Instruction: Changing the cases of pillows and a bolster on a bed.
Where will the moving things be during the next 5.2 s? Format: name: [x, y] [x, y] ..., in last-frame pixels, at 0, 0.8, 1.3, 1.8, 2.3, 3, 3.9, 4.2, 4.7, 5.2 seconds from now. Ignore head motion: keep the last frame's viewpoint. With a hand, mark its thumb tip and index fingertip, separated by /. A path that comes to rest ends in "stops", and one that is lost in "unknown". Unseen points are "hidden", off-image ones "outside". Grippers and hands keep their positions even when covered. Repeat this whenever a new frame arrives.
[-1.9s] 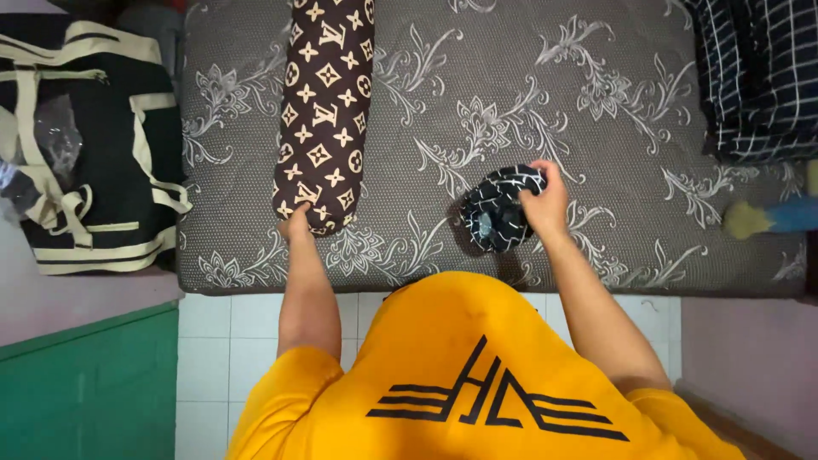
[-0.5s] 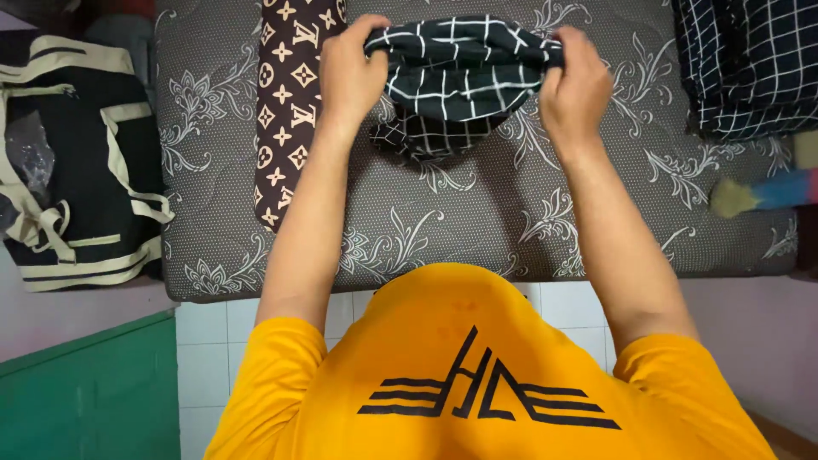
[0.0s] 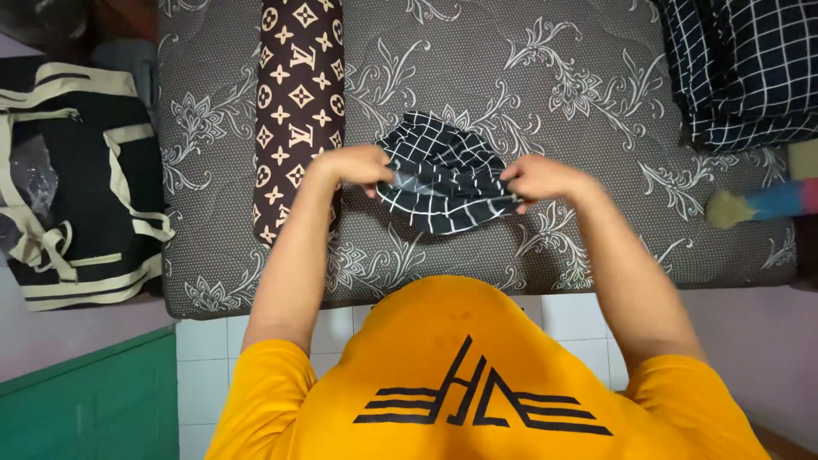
black checked bolster case: [445, 176] [444, 204] [433, 164] [443, 114] [438, 151] [443, 184] [379, 158] [363, 129] [360, 89] [341, 83]
left hand: [394, 178]/[379, 186] [397, 136]/[421, 151] [380, 134]/[380, 123] [361, 100]/[358, 61] [380, 101]/[376, 87] [370, 160]/[370, 155] [279, 110]/[278, 100] [254, 77]/[255, 69] [253, 8]/[249, 1] unknown
right hand: [515, 186]/[502, 194] [518, 152]/[492, 157] [496, 150]/[500, 135] [530, 116]/[527, 100] [535, 127]/[538, 109] [531, 191]/[532, 181] [464, 146]/[466, 137] [454, 135]/[456, 127] [441, 20]/[445, 17] unknown

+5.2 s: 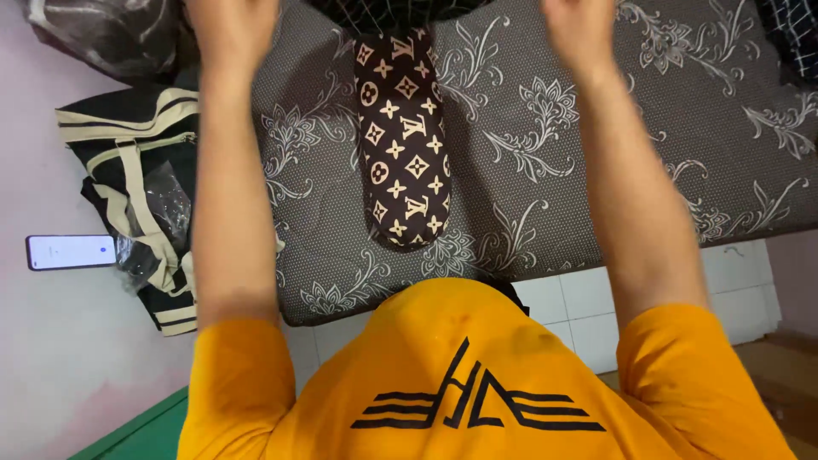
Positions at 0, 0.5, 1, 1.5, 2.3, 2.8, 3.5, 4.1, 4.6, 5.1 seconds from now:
black checked bolster case: [432, 107] [411, 99] [418, 107] [427, 96] stops

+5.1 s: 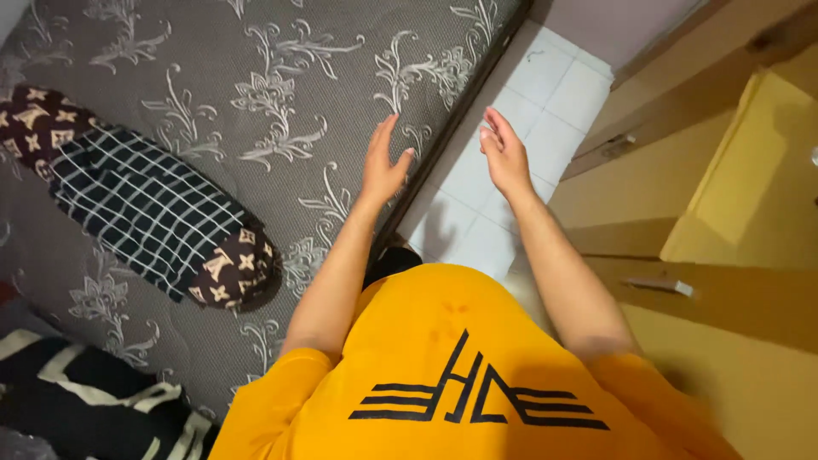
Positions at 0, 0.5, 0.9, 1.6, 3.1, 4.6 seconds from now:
left hand: [408, 153]/[394, 117] [428, 72]/[405, 30] [436, 45]/[409, 6] outside outside outside/[470, 30]
right hand: [485, 134]/[490, 112] [524, 38]/[534, 7] [534, 2]/outside outside outside outside

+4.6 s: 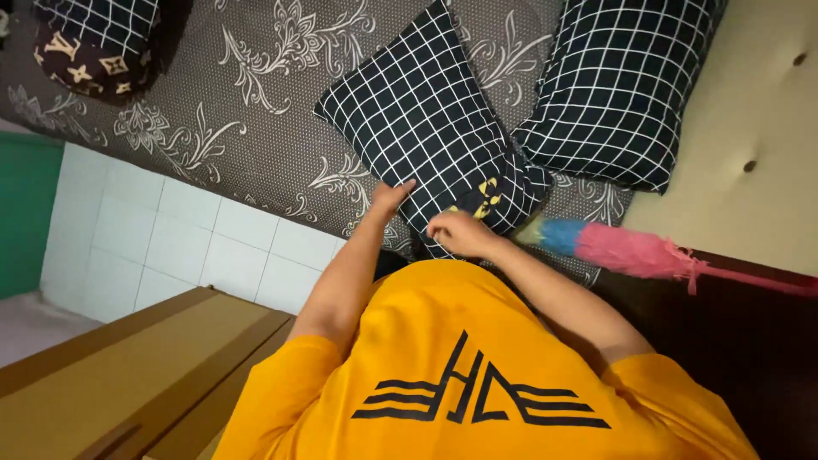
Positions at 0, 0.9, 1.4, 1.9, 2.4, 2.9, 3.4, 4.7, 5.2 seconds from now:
black checked pillowcase: [428, 134] [369, 145] [456, 144] [419, 125] [401, 116] [346, 111] [375, 103] [410, 200] [393, 163]
black pillow with gold swirls: [479, 198] [411, 198] [373, 173] [333, 187] [325, 168] [284, 171] [294, 217] [332, 194] [324, 144]
left hand: [411, 179]/[394, 178] [327, 131]/[337, 136] [331, 198]/[335, 212] [352, 221]/[331, 177] [313, 184]/[311, 187] [244, 166]/[242, 160] [266, 190]/[276, 157] [310, 185]/[297, 157] [284, 105]/[278, 93]
right hand: [436, 234]/[431, 233] [416, 249]/[418, 227] [395, 220]/[386, 225] [360, 213]/[355, 221] [347, 194]/[338, 202] [377, 200]/[373, 202] [360, 191]/[371, 189] [409, 143]/[407, 115] [365, 217]/[371, 211]

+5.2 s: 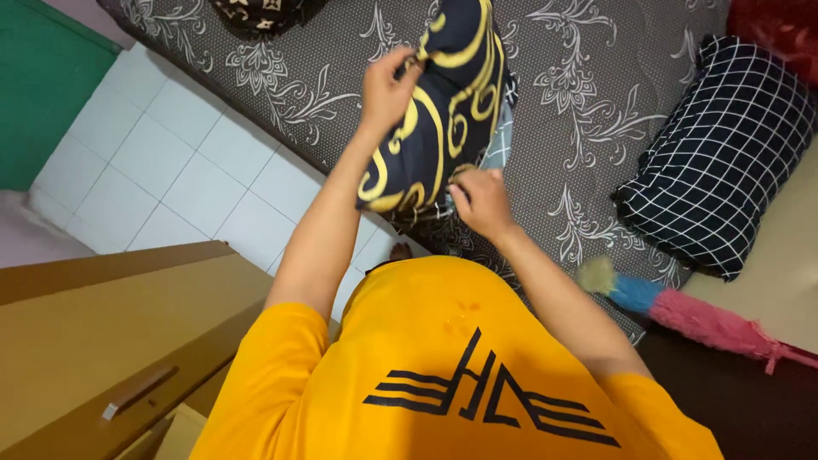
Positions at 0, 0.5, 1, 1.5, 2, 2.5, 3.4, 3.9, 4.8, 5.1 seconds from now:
black checked pillowcase: [496, 147] [469, 155] [482, 155] [427, 143] [426, 175] [423, 222] [460, 226] [455, 220] [441, 156] [410, 181]
black pillow with gold swirls: [437, 112] [406, 110] [416, 102] [509, 80] [532, 105] [561, 128] [580, 118] [563, 135] [720, 223] [701, 193]
left hand: [419, 65]/[417, 53] [374, 40]/[370, 36] [389, 62]/[389, 52] [440, 168]/[440, 136] [440, 182]/[434, 166] [418, 193]/[411, 182] [485, 212]/[478, 199] [453, 216]/[446, 208] [406, 125]/[399, 137] [374, 118]/[366, 132]
right hand: [452, 189]/[460, 185] [448, 190]/[451, 184] [419, 186]/[421, 148] [490, 116]/[516, 83] [528, 108]/[560, 73] [619, 85]/[654, 63] [508, 151]/[526, 149] [648, 94]/[648, 102] [688, 143]/[679, 152] [656, 122]/[651, 130]

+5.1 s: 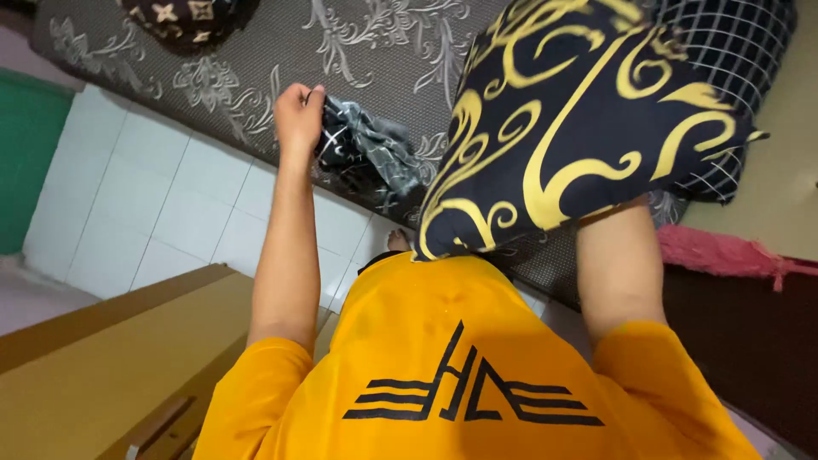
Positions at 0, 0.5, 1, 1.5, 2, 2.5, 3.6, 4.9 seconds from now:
black checked pillowcase: [368, 151] [300, 112] [342, 85] [400, 202] [425, 141] [425, 116] [435, 129] [402, 125]
black pillow with gold swirls: [575, 128] [447, 31] stops
left hand: [320, 88]/[316, 105] [255, 61]/[275, 73] [243, 72]/[291, 41] [389, 163]/[407, 160] [295, 107]/[320, 101] [296, 91]/[331, 61] [400, 97]/[395, 61] [400, 137]/[396, 113]
right hand: [632, 38]/[627, 49] [535, 94]/[530, 95] [421, 129]/[423, 114] [405, 139]/[403, 116] [547, 93]/[512, 95] [544, 86]/[542, 66] [458, 148]/[459, 130] [479, 157]/[478, 141]

